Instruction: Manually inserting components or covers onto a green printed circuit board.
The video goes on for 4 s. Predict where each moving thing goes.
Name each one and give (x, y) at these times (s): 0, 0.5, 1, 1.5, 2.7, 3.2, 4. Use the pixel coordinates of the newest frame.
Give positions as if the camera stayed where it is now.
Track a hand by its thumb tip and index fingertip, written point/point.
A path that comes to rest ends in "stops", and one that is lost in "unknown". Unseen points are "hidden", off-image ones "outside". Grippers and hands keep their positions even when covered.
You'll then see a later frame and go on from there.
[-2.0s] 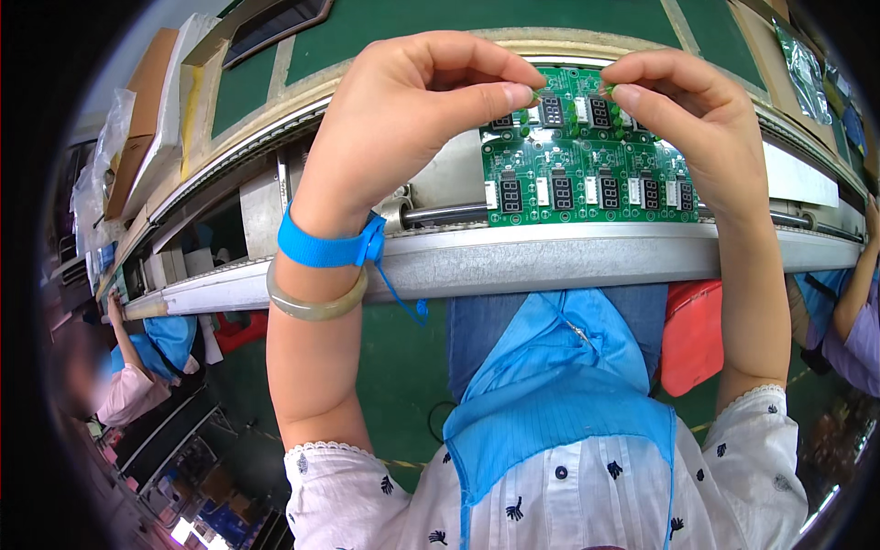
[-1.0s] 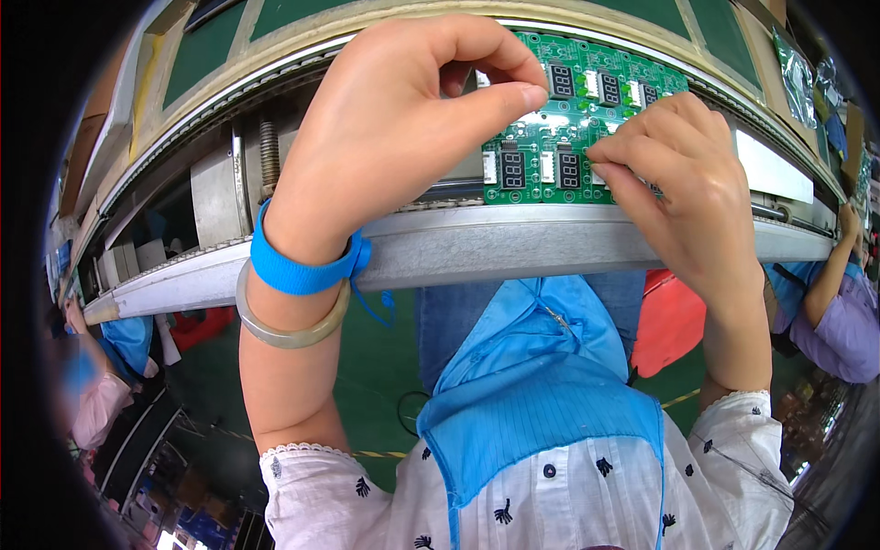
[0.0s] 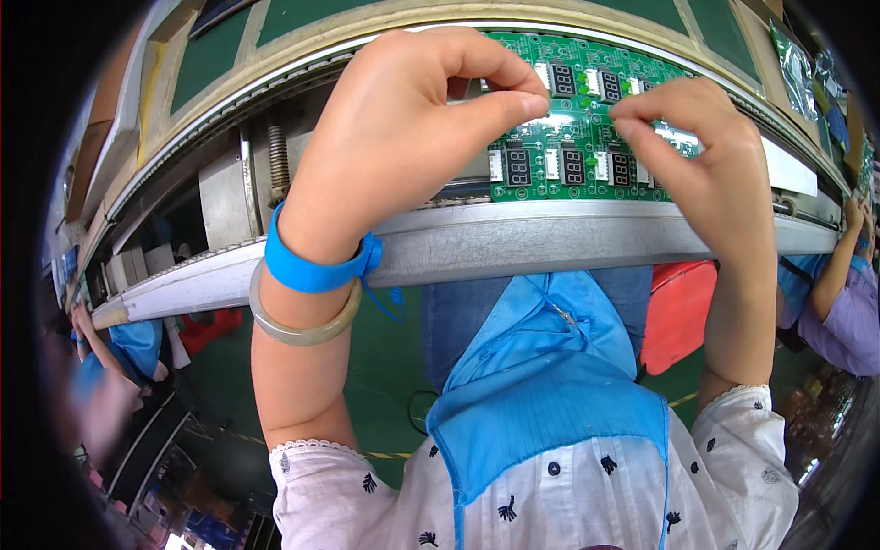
small green LED: (549, 100) (544, 141) (535, 151) (532, 152) hidden hidden hidden
left hand: (523, 110)/(518, 96) (517, 146)/(513, 131) (519, 156)/(518, 150) (516, 160)/(512, 156) unknown
right hand: (632, 129)/(626, 112) (656, 84)/(653, 67) unknown

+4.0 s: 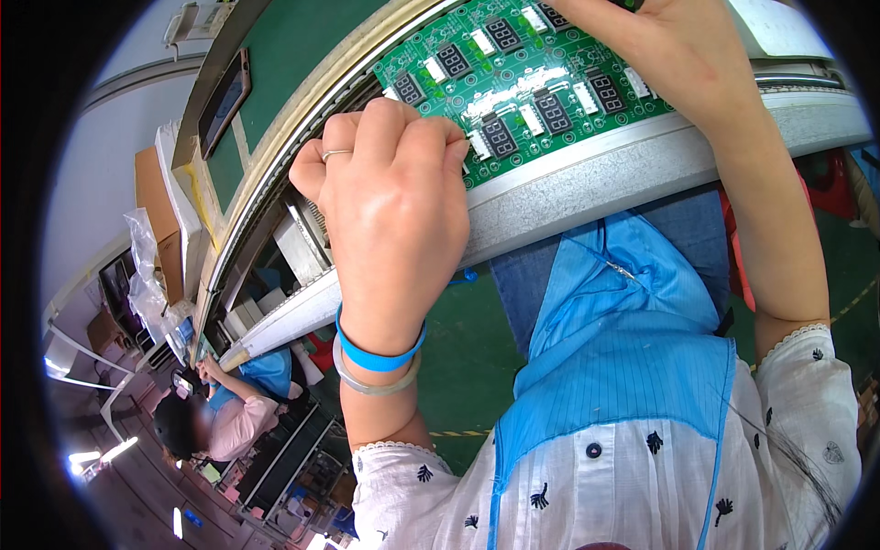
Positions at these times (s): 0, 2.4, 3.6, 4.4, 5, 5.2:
left hand: (452, 148)/(451, 146) (455, 149)/(448, 147) (453, 147)/(443, 145) (395, 85)/(389, 78) outside outside

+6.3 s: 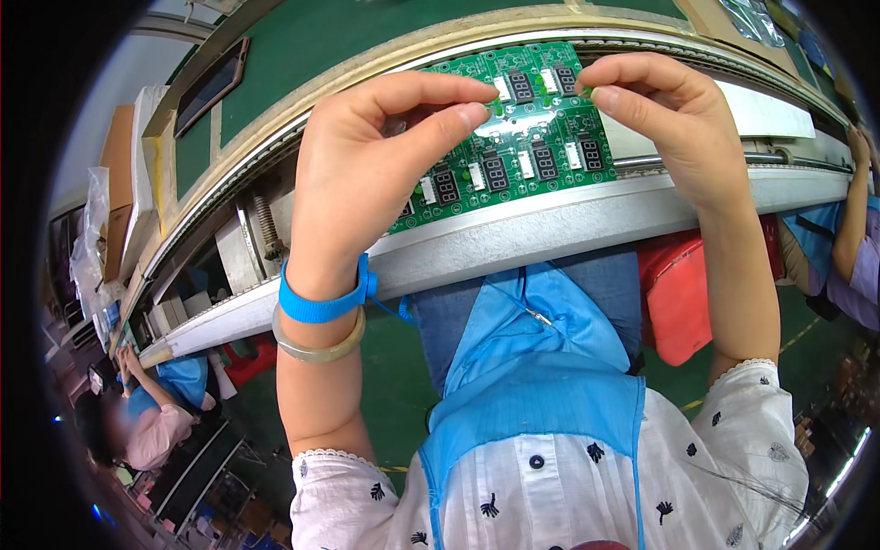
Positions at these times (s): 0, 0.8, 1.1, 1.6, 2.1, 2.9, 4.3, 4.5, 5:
small green LED: (586, 92) (586, 118) (574, 131) (572, 146) hidden hidden hidden hidden hidden
left hand: (475, 120)/(482, 94) (484, 136)/(486, 118) (476, 144)/(484, 125) (474, 142)/(488, 124) (463, 140)/(478, 119) (458, 146)/(469, 122) (458, 163)/(464, 135) (455, 167)/(461, 138) (466, 145)/(473, 117)
right hand: (605, 97)/(587, 72) (602, 126)/(593, 109) (598, 140)/(580, 121) (597, 152)/(567, 131) (594, 150)/(561, 130) (594, 147)/(567, 124) (591, 149)/(572, 132) (592, 150)/(570, 134) (594, 146)/(571, 125)

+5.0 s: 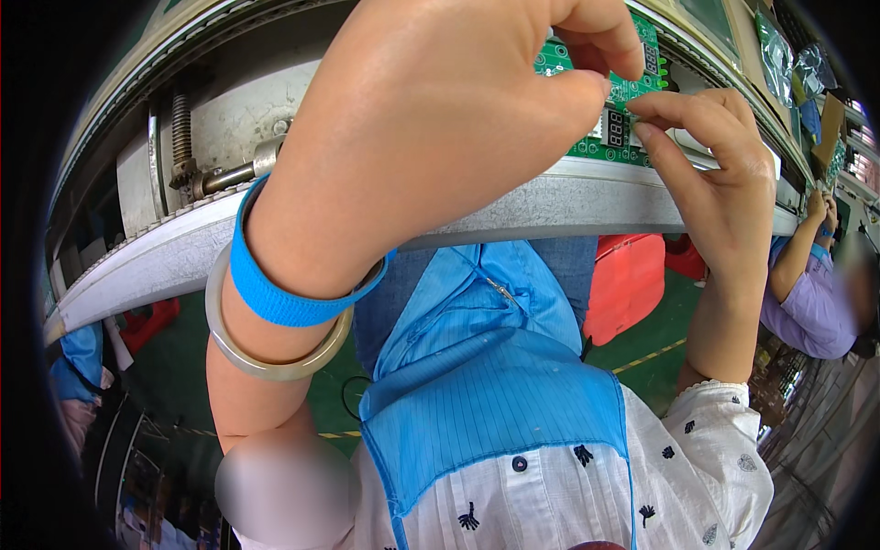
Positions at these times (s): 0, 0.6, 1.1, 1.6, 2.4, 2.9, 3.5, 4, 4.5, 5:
left hand: (625, 74)/(636, 49) (609, 80)/(626, 57) (598, 86)/(618, 58) (603, 89)/(619, 63) (592, 82)/(607, 57) (584, 79)/(598, 55) (598, 80)/(619, 52) (581, 80)/(606, 56) (600, 86)/(618, 58) (590, 80)/(605, 56)

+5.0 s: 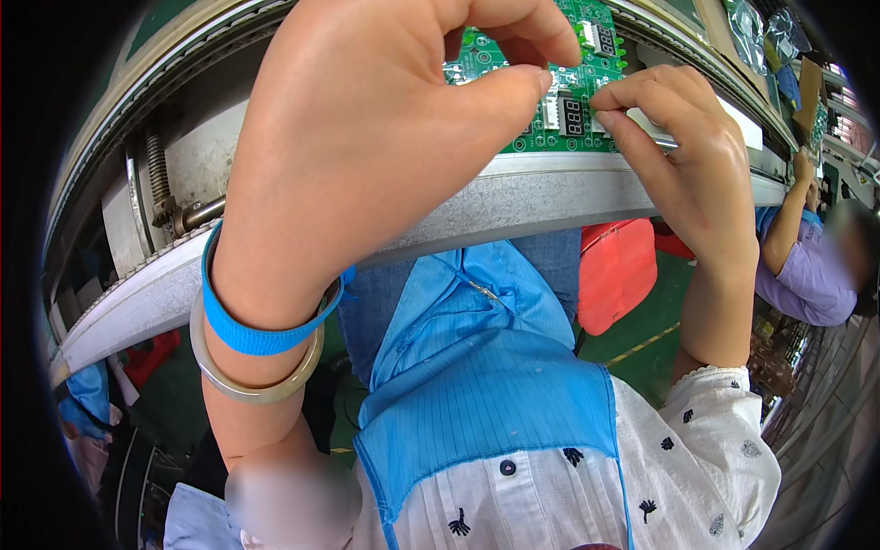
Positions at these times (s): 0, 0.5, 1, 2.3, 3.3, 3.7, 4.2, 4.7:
left hand: (531, 72)/(545, 44) (533, 69)/(547, 40) (522, 66)/(532, 46) (508, 81)/(537, 34) (496, 98)/(556, 72) (501, 104)/(545, 64) outside unknown
right hand: (611, 119)/(608, 100) (611, 116)/(610, 98) (617, 118)/(610, 100) (640, 78)/(630, 63) (653, 79)/(647, 69) (634, 86)/(625, 72) (630, 56)/(624, 44) unknown

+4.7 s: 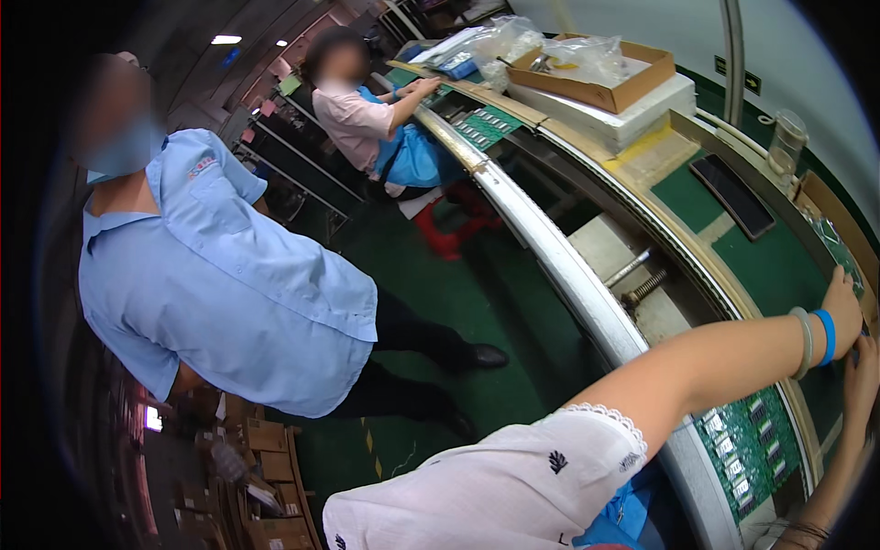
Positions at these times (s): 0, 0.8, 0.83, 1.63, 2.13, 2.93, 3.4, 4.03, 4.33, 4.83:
green circuit board panel with digit displays: (745, 447) (745, 447) (745, 447) (745, 447) (745, 447) (762, 484) outside hidden hidden hidden
left hand: (841, 340)/(849, 318) (839, 353)/(840, 345) (833, 368)/(835, 359) (787, 428)/(794, 424) (782, 429)/(789, 425) (744, 412)/(743, 409) (783, 512)/(781, 509) unknown
right hand: (856, 353)/(859, 337) (840, 404)/(839, 397) (832, 417)/(830, 411) (791, 473)/(797, 456) (789, 473)/(796, 456) outside outside outside outside outside

